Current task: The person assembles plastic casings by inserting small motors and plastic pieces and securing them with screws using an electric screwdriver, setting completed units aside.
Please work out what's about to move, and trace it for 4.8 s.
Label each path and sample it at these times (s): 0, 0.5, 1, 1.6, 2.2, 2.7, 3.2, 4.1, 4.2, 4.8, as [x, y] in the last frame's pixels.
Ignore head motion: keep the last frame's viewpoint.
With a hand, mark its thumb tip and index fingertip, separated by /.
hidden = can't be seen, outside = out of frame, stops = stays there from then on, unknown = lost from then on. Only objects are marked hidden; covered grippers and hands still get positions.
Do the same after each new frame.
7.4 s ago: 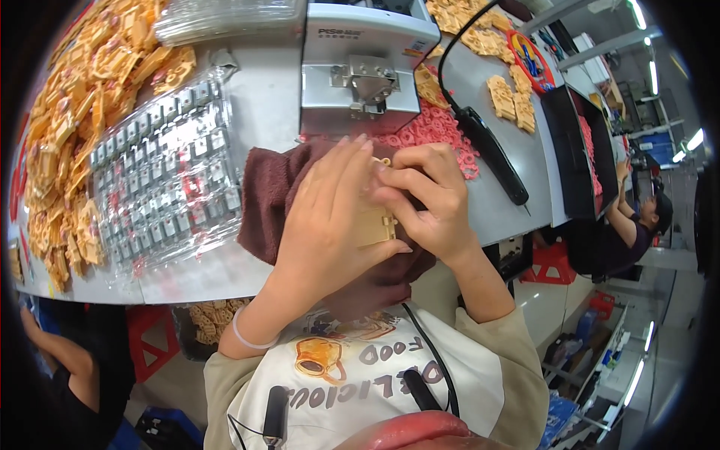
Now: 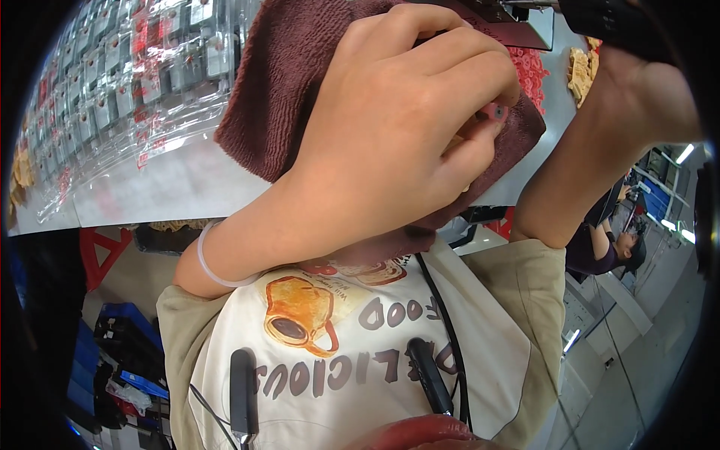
tan plastic casing: [581, 77] [581, 77] [581, 77] [581, 77] [581, 77] [581, 77] [581, 77] [581, 77] [574, 70] [633, 121]
black electric screwdriver: hidden [662, 150] [604, 148] [601, 150] [666, 217] [657, 202] [634, 175] [565, 86] stops
left hand: [462, 126]/[494, 101] [475, 132]/[502, 100] [480, 143]/[504, 106] unknown

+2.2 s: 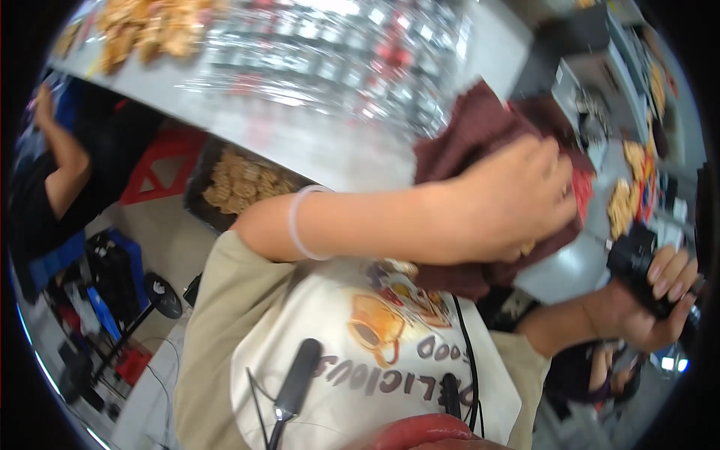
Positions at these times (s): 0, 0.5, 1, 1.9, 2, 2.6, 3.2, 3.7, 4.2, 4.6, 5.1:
tan plastic casing: [619, 207] [619, 207] [619, 207] [619, 207] [614, 195] [647, 232] [545, 205] [557, 228] [555, 235] stops
black electric screwdriver: [652, 274] [651, 279] [638, 268] [602, 205] stops
small silver motor: hidden hidden hidden hidden hidden hidden hidden [579, 230] [574, 223] [565, 187] [569, 195]
right hand: [685, 311]/[672, 307] [664, 273]/[673, 243] [647, 255]/[660, 230] [601, 197]/[616, 188] [613, 188]/[622, 185] [648, 227]/[662, 212] [497, 187]/[574, 171] [535, 244]/[583, 206] [568, 226]/[605, 212] [592, 241]/[619, 228] [597, 237]/[617, 226]

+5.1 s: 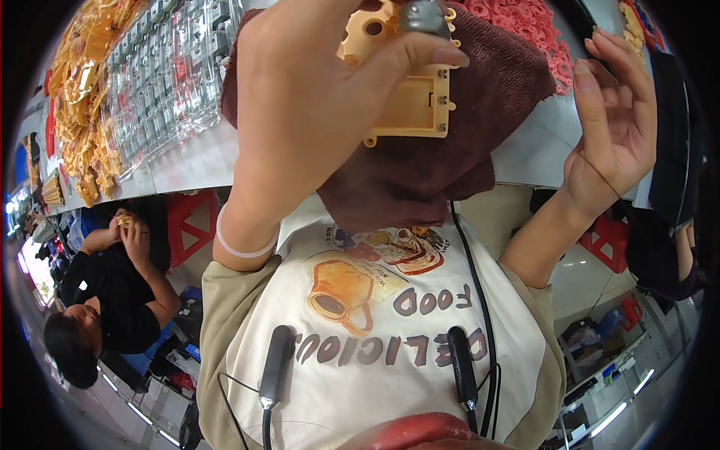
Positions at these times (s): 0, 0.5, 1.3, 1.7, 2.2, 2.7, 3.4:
tan plastic casing: [403, 77] [426, 75] [420, 77] [413, 80] [420, 85] [423, 83] [412, 108]
small pink plastic piece: hidden hidden hidden [432, 48] [447, 47] [447, 48] [429, 58]
small silver motor: [423, 18] [431, 31] [441, 48] hidden hidden hidden hidden
left hand: [448, 39]/outside [438, 50]/[457, 27] [446, 117]/[472, 18] [440, 132]/[457, 12] [431, 139]/[432, 5] [427, 133]/[434, 13] [432, 81]/[437, 38]
right hand: [582, 66]/[600, 32] [596, 73]/[613, 50] [555, 2]/outside [465, 57]/[447, 36] [446, 68]/[449, 25] [443, 66]/[462, 44] [577, 42]/[595, 24]

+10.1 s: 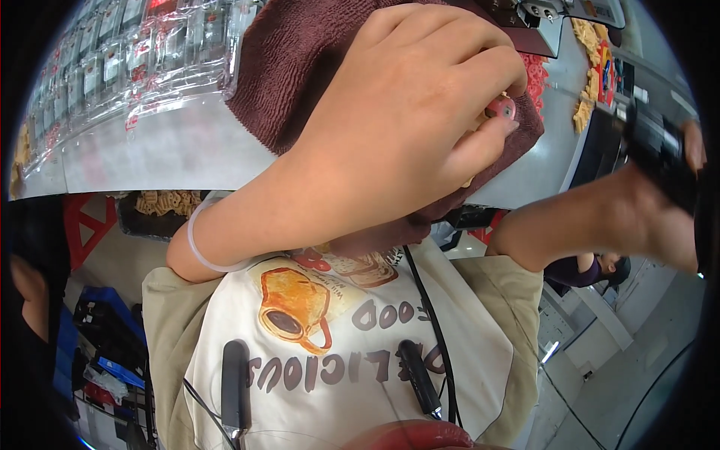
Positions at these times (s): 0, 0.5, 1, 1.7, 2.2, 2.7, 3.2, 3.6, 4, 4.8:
black electric screwdriver: hidden [640, 161] [638, 168] [614, 167] [646, 179] [644, 225] [630, 205] [623, 199] [614, 193] [553, 87]
left hand: [486, 142]/[520, 93] [491, 139]/[520, 85] [490, 134]/[517, 72] [488, 135]/[510, 62] [470, 146]/[508, 96] unknown

